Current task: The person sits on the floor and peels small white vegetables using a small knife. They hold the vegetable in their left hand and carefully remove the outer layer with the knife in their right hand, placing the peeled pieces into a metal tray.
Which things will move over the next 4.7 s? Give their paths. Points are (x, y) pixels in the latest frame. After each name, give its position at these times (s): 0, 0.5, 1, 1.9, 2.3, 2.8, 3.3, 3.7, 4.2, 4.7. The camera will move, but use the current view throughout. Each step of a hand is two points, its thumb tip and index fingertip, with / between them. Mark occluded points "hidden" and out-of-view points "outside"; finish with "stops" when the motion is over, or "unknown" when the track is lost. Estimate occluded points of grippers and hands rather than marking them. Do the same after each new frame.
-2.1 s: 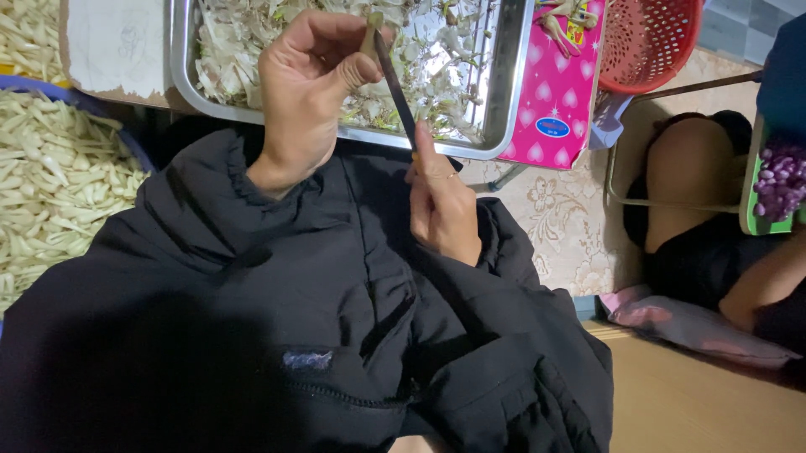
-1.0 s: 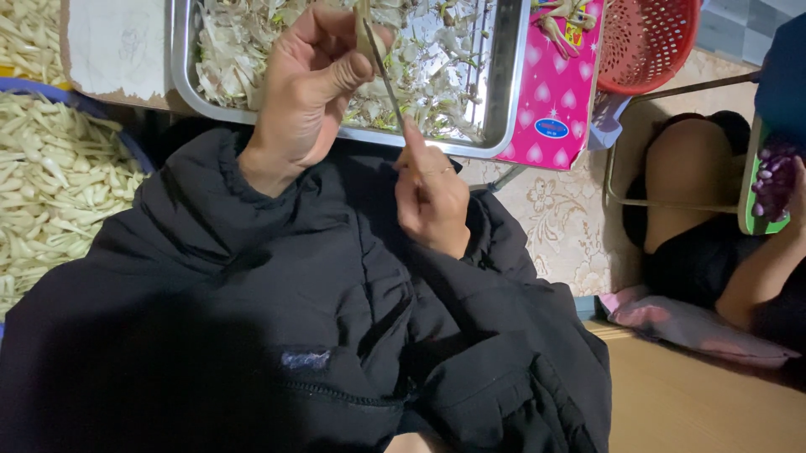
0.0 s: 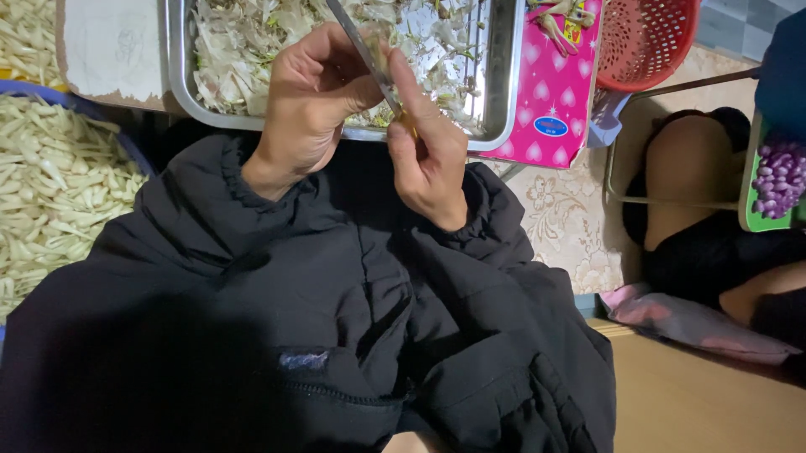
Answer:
small knife with yellow handle: (382, 78) (382, 78) (391, 84) (405, 92) (410, 96) (399, 104) (468, 102) (459, 98) (392, 89) (444, 87)
left hand: (384, 82)/(383, 52) (389, 89)/(379, 54) (394, 86)/(384, 60) (391, 80)/(387, 64) (379, 72)/(380, 61) (380, 76)/(375, 75) (354, 60)/(355, 48) (359, 68)/(357, 54) (363, 70)/(358, 63) (366, 73)/(358, 62)
right hand: (398, 119)/(398, 63) (395, 122)/(402, 55) (409, 116)/(403, 61) (410, 116)/(399, 52) (419, 117)/(397, 61) (405, 132)/(387, 70) (468, 123)/(482, 73) (448, 121)/(462, 50) (404, 131)/(411, 61) (440, 106)/(454, 48)

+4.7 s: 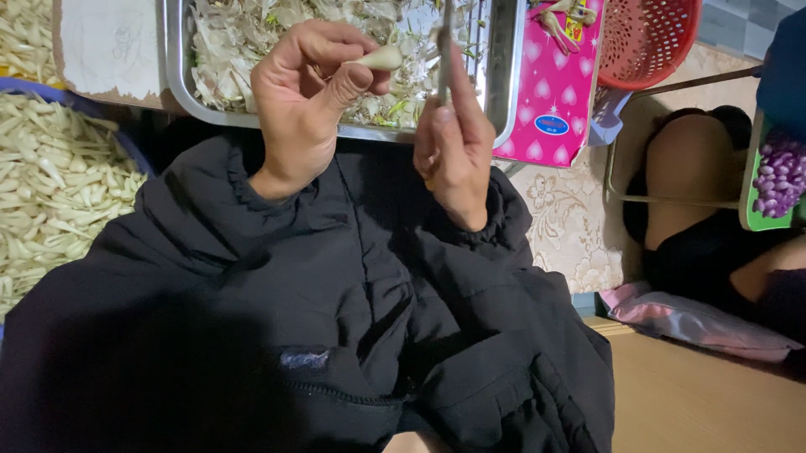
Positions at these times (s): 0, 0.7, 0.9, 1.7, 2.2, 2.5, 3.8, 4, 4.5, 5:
small knife with yellow handle: (443, 86) (380, 108) (384, 106) (394, 90) (381, 102) (383, 100) (380, 99) (379, 99) (394, 96) (397, 98)
small white vegetable bulb: (379, 59) (374, 70) (375, 72) (371, 65) (375, 70) (374, 65) (376, 72) stops
left hand: (364, 72)/(356, 61) (365, 70)/(363, 47) (366, 76)/(373, 43) (371, 72)/(374, 36) (372, 77)/(369, 42) (374, 76)/(370, 35) (367, 81)/(369, 37) (373, 82)/(370, 40) (373, 86)/(371, 43) (384, 87)/(384, 59)
right hand: (439, 105)/(454, 46) (393, 134)/(404, 61) (399, 133)/(402, 63) (408, 124)/(396, 69) (397, 139)/(395, 67) (394, 132)/(394, 68) (393, 133)/(399, 67) (390, 134)/(395, 65) (401, 127)/(392, 69) (409, 129)/(398, 74)

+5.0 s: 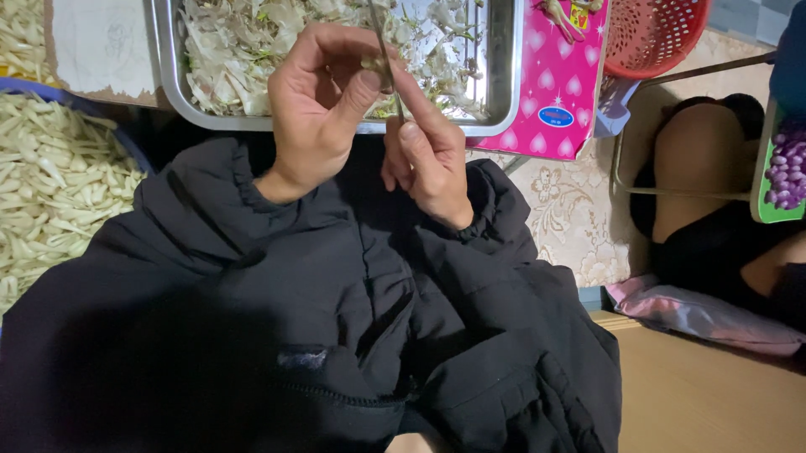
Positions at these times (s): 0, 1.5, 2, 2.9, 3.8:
small knife with yellow handle: (394, 91) (384, 100) (389, 91) (377, 108) (395, 104)
left hand: (379, 80)/(378, 50) (367, 87)/(373, 52) (381, 89)/(374, 55) (359, 83)/(360, 49) (368, 79)/(369, 46)
right hand: (406, 123)/(395, 66) (396, 137)/(407, 59) (403, 127)/(391, 69) (398, 145)/(409, 61) (410, 138)/(407, 67)

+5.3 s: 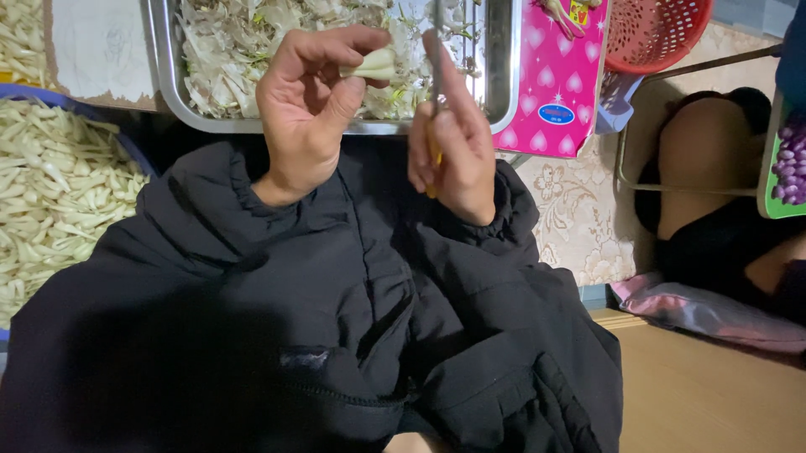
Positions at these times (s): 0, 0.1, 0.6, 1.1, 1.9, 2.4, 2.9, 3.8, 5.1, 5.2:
small knife with yellow handle: (438, 91) (431, 90) (394, 88) (439, 88) (388, 95) (391, 93) (440, 91) (397, 97) (436, 88) (431, 95)
left hand: (361, 77)/(354, 63) (362, 80)/(357, 61) (351, 84)/(354, 48) (349, 84)/(346, 59) (372, 77)/(357, 50) (376, 81)/(356, 60) (392, 85)/(365, 47) (376, 93)/(356, 47) (374, 83)/(354, 57) (379, 84)/(355, 51)
right hand: (433, 111)/(438, 39) (411, 132)/(420, 45) (405, 125)/(401, 66) (442, 103)/(436, 42) (401, 133)/(401, 66) (401, 129)/(402, 69) (442, 105)/(445, 41) (416, 132)/(399, 76) (439, 111)/(438, 52) (434, 123)/(434, 57)

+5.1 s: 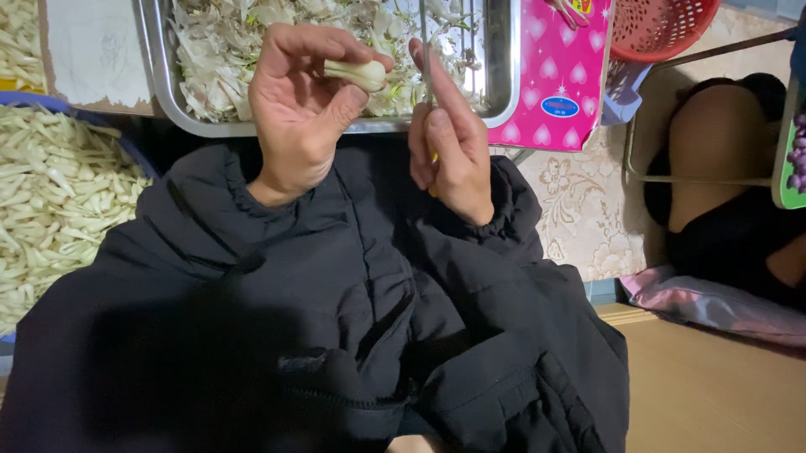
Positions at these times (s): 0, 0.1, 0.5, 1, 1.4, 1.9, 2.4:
small knife with yellow handle: (428, 86) (422, 93) (382, 108) (387, 95) (406, 93) stops
left hand: (361, 84)/(338, 57) (367, 84)/(340, 51) (369, 84)/(346, 49) (369, 84)/(342, 42) (375, 94)/(336, 87) (373, 95)/(335, 92) (381, 100)/(337, 95)
right hand: (431, 109)/(430, 49) (426, 122)/(425, 54) (397, 142)/(390, 80) (402, 129)/(393, 78) (417, 125)/(413, 62) (412, 139)/(397, 70) (414, 140)/(406, 77)

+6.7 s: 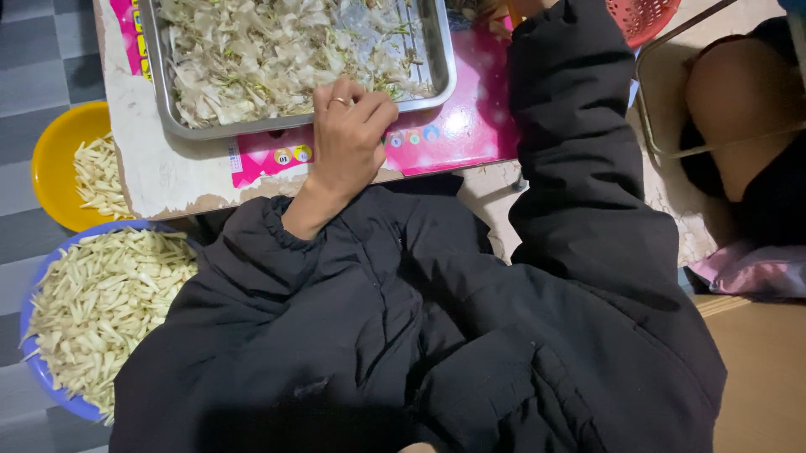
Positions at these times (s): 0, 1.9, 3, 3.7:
small knife with yellow handle: (513, 13) (488, 19) (361, 101) (355, 132)
small white vegetable bulb with root end: hidden hidden (329, 132) (332, 149)
rectangular metal tray of peels: (297, 53) (296, 59) (338, 84) (338, 84)
left hand: (361, 121)/(383, 121) (305, 126)/(284, 119) (331, 133)/(328, 116) (333, 158)/(339, 142)
right hand: (794, 106)/(778, 103) outside (322, 111)/(324, 122) (381, 168)/(353, 141)

